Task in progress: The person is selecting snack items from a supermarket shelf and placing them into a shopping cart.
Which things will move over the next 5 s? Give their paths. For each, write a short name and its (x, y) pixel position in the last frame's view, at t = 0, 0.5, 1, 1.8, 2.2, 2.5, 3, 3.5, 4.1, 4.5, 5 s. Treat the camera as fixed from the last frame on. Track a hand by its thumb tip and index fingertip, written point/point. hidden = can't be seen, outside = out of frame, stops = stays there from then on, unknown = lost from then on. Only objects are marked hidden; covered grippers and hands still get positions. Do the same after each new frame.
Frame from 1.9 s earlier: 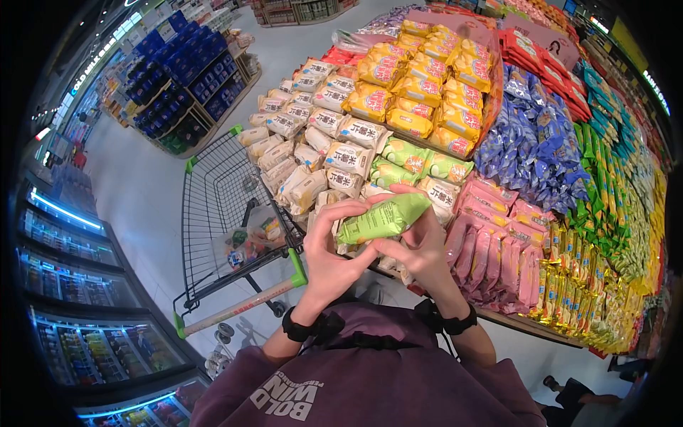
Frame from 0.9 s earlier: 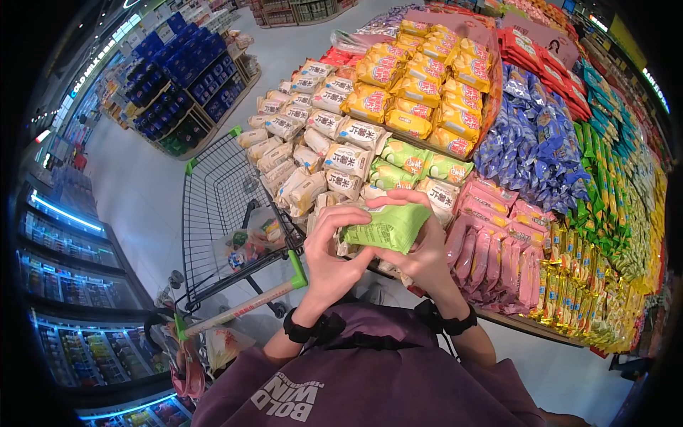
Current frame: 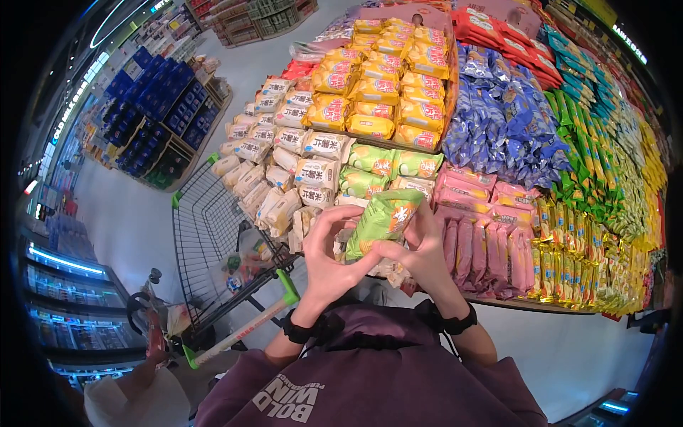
green potato chip packet: (382, 222) (400, 218) (430, 223) (426, 222) (423, 221) (420, 234) (429, 248) (374, 267) (280, 253) (256, 259) (217, 245)
left hand: (377, 246)/(359, 210) (394, 240)/(377, 200) (422, 240)/(410, 202) (417, 236)/(409, 205) (413, 245)/(405, 211) (408, 255)/(403, 218) (422, 271)/(416, 234) (382, 278)/(371, 253) (290, 260)/(286, 257) (251, 269)/(257, 265) (216, 265)/(220, 262)
right hand: (375, 244)/(392, 194) (399, 221)/(409, 196) (433, 224)/(438, 199) (433, 227)/(439, 199) (426, 236)/(442, 201) (417, 256)/(433, 219) (429, 263)/(446, 229) (388, 259)/(384, 239) (291, 268)/(292, 243) (248, 278)/(260, 244) (222, 252)/(229, 232)

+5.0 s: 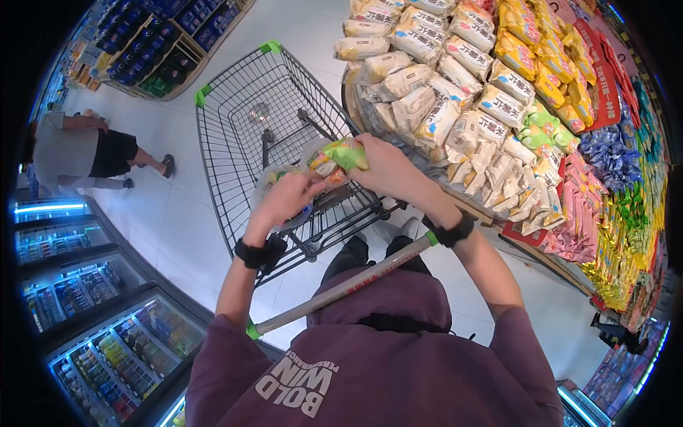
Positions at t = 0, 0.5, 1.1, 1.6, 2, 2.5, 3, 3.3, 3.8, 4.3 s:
green potato chip packet: (339, 157) (323, 159) (317, 160) (319, 155) (314, 153) (320, 156) stops
left hand: (322, 186)/(321, 181) (312, 161)/(313, 163) (315, 184)/(313, 182) (321, 165)/(319, 162) (320, 169)/(314, 159) (312, 171)/(305, 170) (308, 169)/(303, 167) (308, 166)/(303, 169) (310, 165)/(307, 167) (324, 168)/(318, 168)
right hand: (354, 169)/(361, 141) (317, 163)/(329, 157) (315, 160)/(329, 161) (327, 159)/(331, 158) (328, 155)/(330, 155) (331, 153)/(334, 154) (331, 152)/(331, 156) (330, 154)/(332, 154) (334, 158)/(333, 160) (325, 156)/(331, 159)

